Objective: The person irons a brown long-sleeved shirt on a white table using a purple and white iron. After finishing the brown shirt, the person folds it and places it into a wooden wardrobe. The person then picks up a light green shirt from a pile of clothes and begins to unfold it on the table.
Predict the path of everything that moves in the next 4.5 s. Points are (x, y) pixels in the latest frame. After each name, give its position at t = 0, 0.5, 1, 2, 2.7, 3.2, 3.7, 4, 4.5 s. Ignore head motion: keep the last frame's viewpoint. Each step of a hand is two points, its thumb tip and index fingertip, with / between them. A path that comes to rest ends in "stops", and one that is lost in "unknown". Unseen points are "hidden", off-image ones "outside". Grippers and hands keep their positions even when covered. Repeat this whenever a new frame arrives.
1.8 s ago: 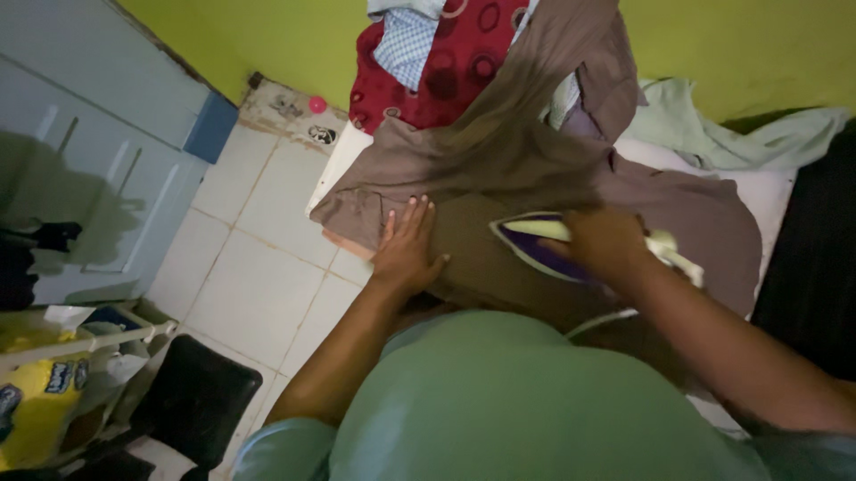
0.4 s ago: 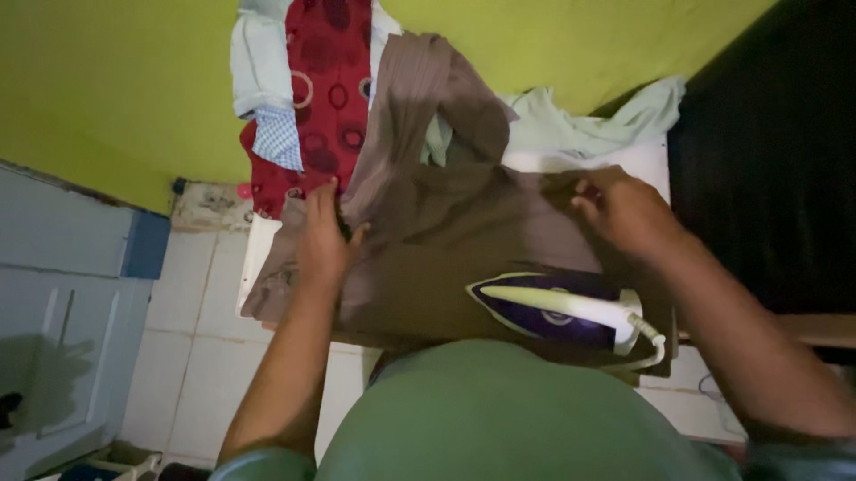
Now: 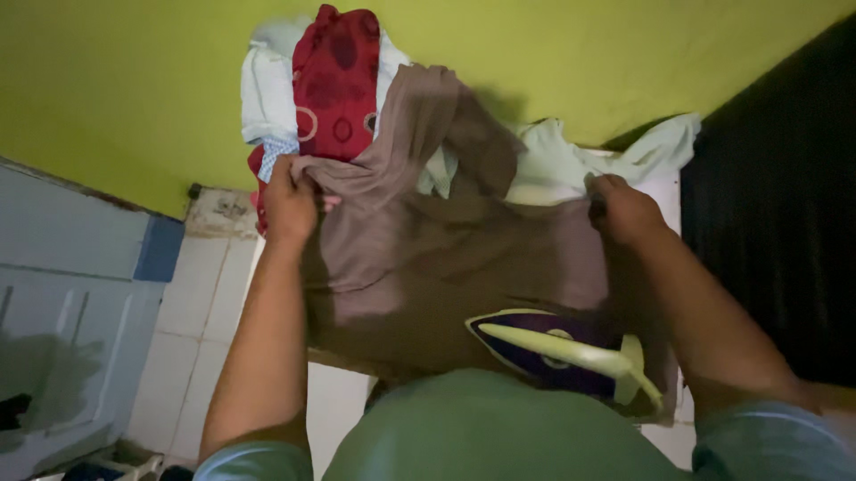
purple and white iron: (556, 354) (556, 354) (556, 354) (556, 354) (620, 386) (717, 322) (784, 324) (790, 322) (766, 336)
brown long-sleeved shirt: (448, 261) (454, 243) (457, 247) (435, 261) (457, 267) (433, 276) (421, 279) (422, 279) (420, 245)
left hand: (305, 172)/(311, 162) (298, 160)/(294, 131) (284, 157)/(297, 137) (309, 242)/(321, 221) (313, 257)/(318, 238) (562, 280)/(556, 262) (598, 344)/(606, 331) (585, 319)/(602, 306) (548, 259)/(562, 219)
right hand: (594, 217)/(590, 191) (621, 198)/(636, 194) (667, 221)/(673, 215) (618, 314)/(617, 285) (636, 385)/(648, 364) (698, 331)/(731, 341) (731, 336)/(772, 357) (737, 336)/(777, 353) (726, 347)/(765, 359)

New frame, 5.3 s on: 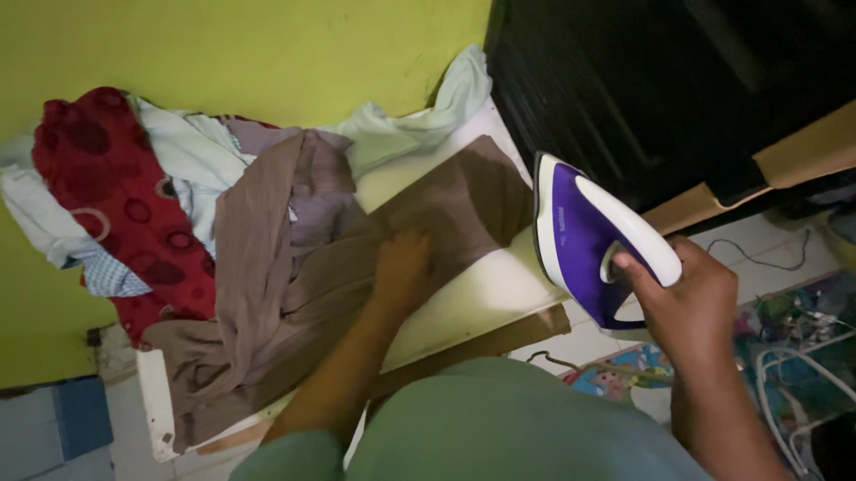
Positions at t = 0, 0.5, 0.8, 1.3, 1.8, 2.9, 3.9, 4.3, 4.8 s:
purple and white iron: (599, 243) (593, 232) (605, 246) (599, 258) (592, 263) (470, 222) (527, 196) (491, 227) (490, 227)
brown long-sleeved shirt: (341, 283) (355, 281) (354, 274) (323, 270) (352, 272) (370, 277) (379, 271) (406, 258) (385, 270)
left hand: (436, 268)/(430, 252) (422, 319)/(422, 303) (485, 280)/(477, 258) (469, 208)/(463, 189) (501, 241)/(501, 215) (367, 313)/(351, 289) (321, 270)/(290, 254) (364, 200)/(322, 188) (313, 286)/(334, 291)
right hand: (616, 257)/(642, 254) (614, 243)/(635, 248) (622, 260)/(646, 257) (618, 275)/(636, 276) (611, 277)/(631, 278) (459, 202)/(480, 195) (516, 172)/(547, 167) (485, 203)/(513, 202) (482, 205)/(509, 205)

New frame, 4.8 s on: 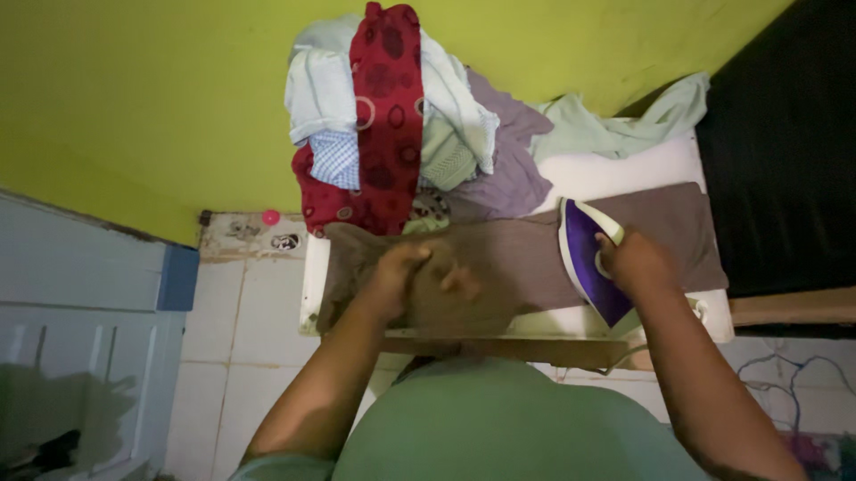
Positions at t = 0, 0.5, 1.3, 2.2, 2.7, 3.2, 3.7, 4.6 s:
purple and white iron: (597, 261) (608, 253) (649, 244) (419, 275) (405, 274) (398, 274) (430, 283) (440, 286)
brown long-sleeved shirt: (508, 265) (471, 278) (469, 281) (461, 289) (447, 292) (438, 296) (437, 298) (430, 291)
left hand: (433, 254)/(450, 266) (388, 276)/(369, 276) (346, 273)/(322, 269) (374, 303)/(345, 280) (378, 306)/(343, 277) (378, 308)/(339, 281) (365, 314)/(329, 286) (337, 316)/(303, 286)
right hand: (597, 237)/(621, 247) (607, 231)/(635, 242) (656, 216)/(688, 231) (392, 279)/(404, 254) (378, 276)/(394, 255) (371, 275)/(389, 255) (400, 286)/(406, 262) (419, 296)/(434, 267)

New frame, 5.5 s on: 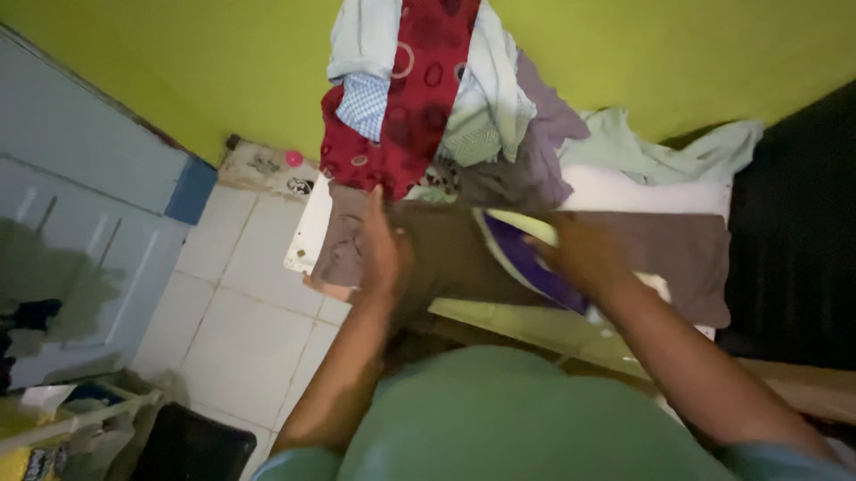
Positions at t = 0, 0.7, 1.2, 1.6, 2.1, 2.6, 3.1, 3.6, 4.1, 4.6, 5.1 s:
purple and white iron: (535, 259) (511, 248) (573, 244) (588, 243) (508, 247) (487, 262) (487, 262) (487, 262) (499, 275) (533, 262) (570, 259)
brown long-sleeved shirt: (475, 257) (475, 257) (475, 257) (475, 257) (475, 257) (542, 230) (544, 232) (543, 237) (519, 246) stops
left hand: (395, 231)/(369, 193) (436, 254)/(428, 216) (440, 252)/(428, 211) (444, 250)/(431, 207) (445, 246)/(431, 203) (408, 255)/(398, 212) (393, 256)/(384, 213) (418, 259)/(403, 212) (419, 245)/(417, 210) (441, 253)/(433, 211) (442, 254)/(434, 209)
right hand: (525, 246)/(537, 221) (501, 234)/(527, 225) (568, 224)/(596, 234) (587, 218)/(603, 218) (513, 230)/(521, 209) (613, 210)/(618, 199) (612, 222)/(617, 210) (616, 241)/(630, 215) (480, 257)/(485, 267) (535, 231)/(526, 242) (582, 232)/(574, 253)

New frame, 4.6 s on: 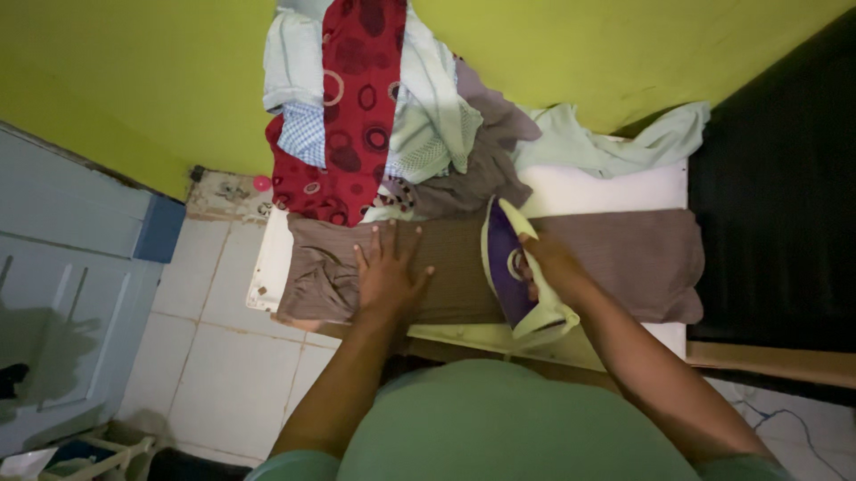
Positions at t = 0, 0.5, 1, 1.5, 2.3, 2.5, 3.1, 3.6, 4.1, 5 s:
purple and white iron: (522, 271) (560, 261) (594, 268) (561, 277) (649, 257) (596, 257) (470, 239) (481, 231) (601, 251) (556, 329)
brown long-sleeved shirt: (475, 270) (475, 270) (475, 270) (475, 270) (475, 270) (475, 270) (475, 270) (475, 270) (475, 270) (400, 274)
left hand: (430, 270)/(417, 228) (432, 270)/(418, 226) (431, 267)/(419, 224) (433, 263)/(419, 221) (425, 262)/(411, 219) (416, 255)/(399, 214) (425, 280)/(394, 222) (423, 280)/(391, 221) (417, 272)/(390, 218) (375, 318)/(372, 303)
right hand: (521, 237)/(514, 248) (570, 230)/(565, 252) (605, 232)/(594, 246) (547, 250)/(544, 241) (662, 218)/(651, 232) (588, 238)/(587, 235) (454, 245)/(483, 231) (462, 236)/(488, 224) (593, 226)/(625, 226) (425, 301)/(427, 291)

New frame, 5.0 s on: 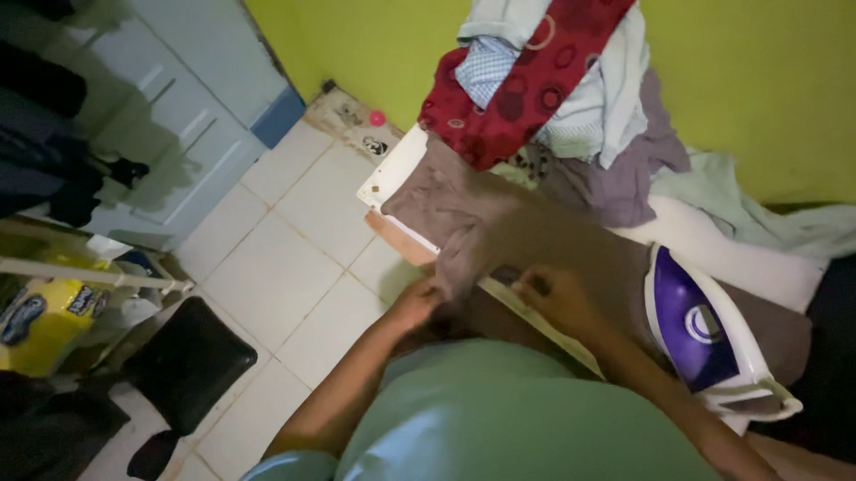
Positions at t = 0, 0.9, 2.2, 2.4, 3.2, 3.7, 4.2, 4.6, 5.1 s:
purple and white iron: (702, 327) (702, 327) (702, 327) (702, 327) (735, 346) outside outside outside (681, 260)
brown long-sleeved shirt: (548, 247) (603, 278) (592, 290) (568, 282) (548, 260) (543, 242) (522, 249) (509, 249) (518, 255)
left hand: (445, 288)/(447, 274) (436, 227)/(438, 223) (431, 190)/(441, 193) (425, 178)/(425, 181) (543, 313)/(568, 252) (585, 282)/(594, 225) (655, 324)/(660, 305) (524, 305)/(535, 287) (500, 253)/(499, 225)
right hand: (514, 292)/(517, 285) (765, 361)/(783, 331) (812, 355)/(810, 360) (751, 320)/(771, 322) (656, 332)/(660, 324) (714, 456)/(735, 446) (772, 472)/(795, 467) (735, 411)/(746, 403) (610, 275)/(603, 277)

